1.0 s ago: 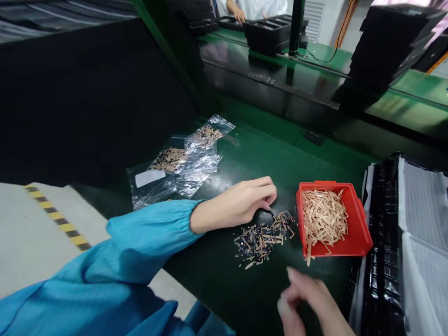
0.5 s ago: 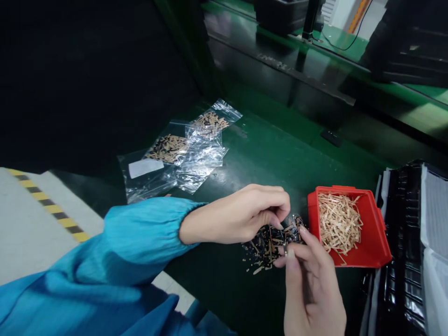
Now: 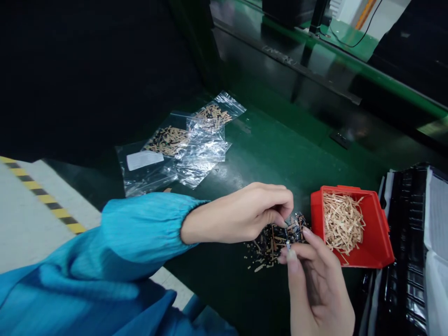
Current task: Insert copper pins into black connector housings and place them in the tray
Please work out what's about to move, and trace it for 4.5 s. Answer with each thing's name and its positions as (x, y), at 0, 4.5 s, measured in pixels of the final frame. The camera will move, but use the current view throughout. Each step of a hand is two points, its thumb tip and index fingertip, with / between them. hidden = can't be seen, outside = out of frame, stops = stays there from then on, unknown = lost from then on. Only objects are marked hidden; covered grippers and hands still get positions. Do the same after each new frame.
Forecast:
left hand: (278, 213)/(279, 226) outside

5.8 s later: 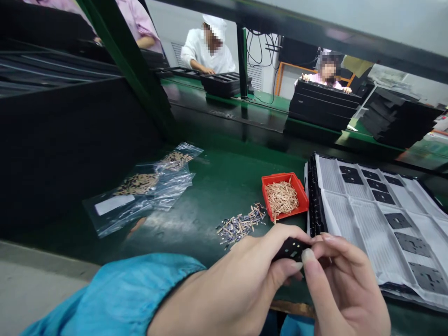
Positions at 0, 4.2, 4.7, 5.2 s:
black connector housing: (291, 250) (265, 158) (272, 161) (272, 161)
left hand: (292, 256)/(315, 243) (268, 145)/(265, 141) (241, 220)/(242, 217) (238, 205)/(240, 214)

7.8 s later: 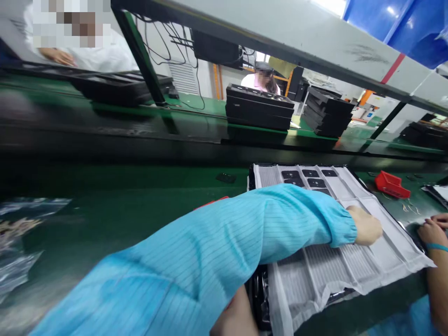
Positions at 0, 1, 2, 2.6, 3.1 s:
black connector housing: hidden (167, 287) (167, 285) (159, 288) (163, 275)
small copper pin strip: hidden (165, 292) (181, 279) hidden hidden
left hand: (375, 249)/(373, 239) (175, 277)/(193, 269) (164, 282)/(194, 270) (165, 266)/(178, 283) (158, 259)/(163, 277)
right hand: (170, 322)/(193, 277) (180, 287)/(193, 269) (190, 280)/(190, 268) (190, 282)/(161, 276) unknown

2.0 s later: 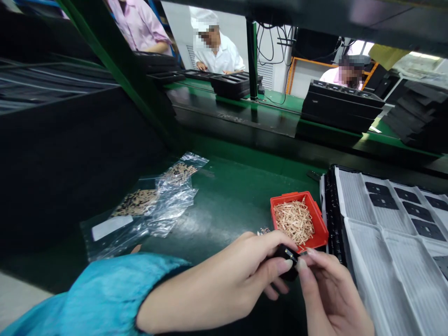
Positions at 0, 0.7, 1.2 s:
black connector housing: (287, 260) (287, 262) (284, 250)
left hand: (293, 260)/(303, 258) (294, 246)/(296, 264) (282, 234)/(281, 250)
right hand: (301, 266)/(307, 257) (304, 269)/(298, 255) unknown

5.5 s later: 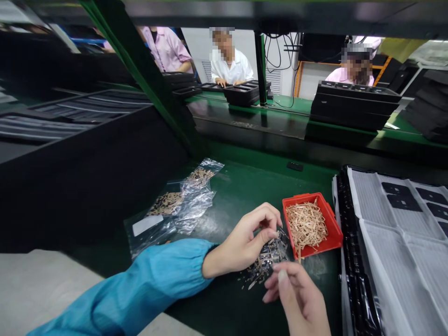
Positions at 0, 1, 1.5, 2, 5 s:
small copper pin strip: (277, 245) (275, 259) (289, 264) (290, 259) hidden
left hand: (281, 227)/(271, 235) (283, 234)/(275, 242) (286, 268)/(294, 259) (296, 245)/(293, 257) (337, 229)/(322, 235)
right hand: (281, 268)/(271, 271) (279, 271)/(273, 284) (288, 267)/(282, 276) (291, 269)/(285, 272) (338, 247)/(342, 241)

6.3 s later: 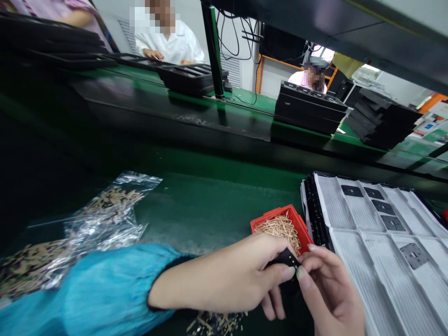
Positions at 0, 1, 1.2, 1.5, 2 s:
black connector housing: (286, 261) (289, 264) (288, 263) (290, 263) (290, 275)
left hand: (296, 265)/(297, 280) (298, 246)/(285, 275) (294, 238)/(281, 262) (287, 245)/(282, 268) (299, 249)/(286, 279)
right hand: (307, 269)/(310, 251) (304, 269)/(307, 252) (306, 266)/(308, 251) (304, 264)/(307, 244) (310, 275)/(309, 270)

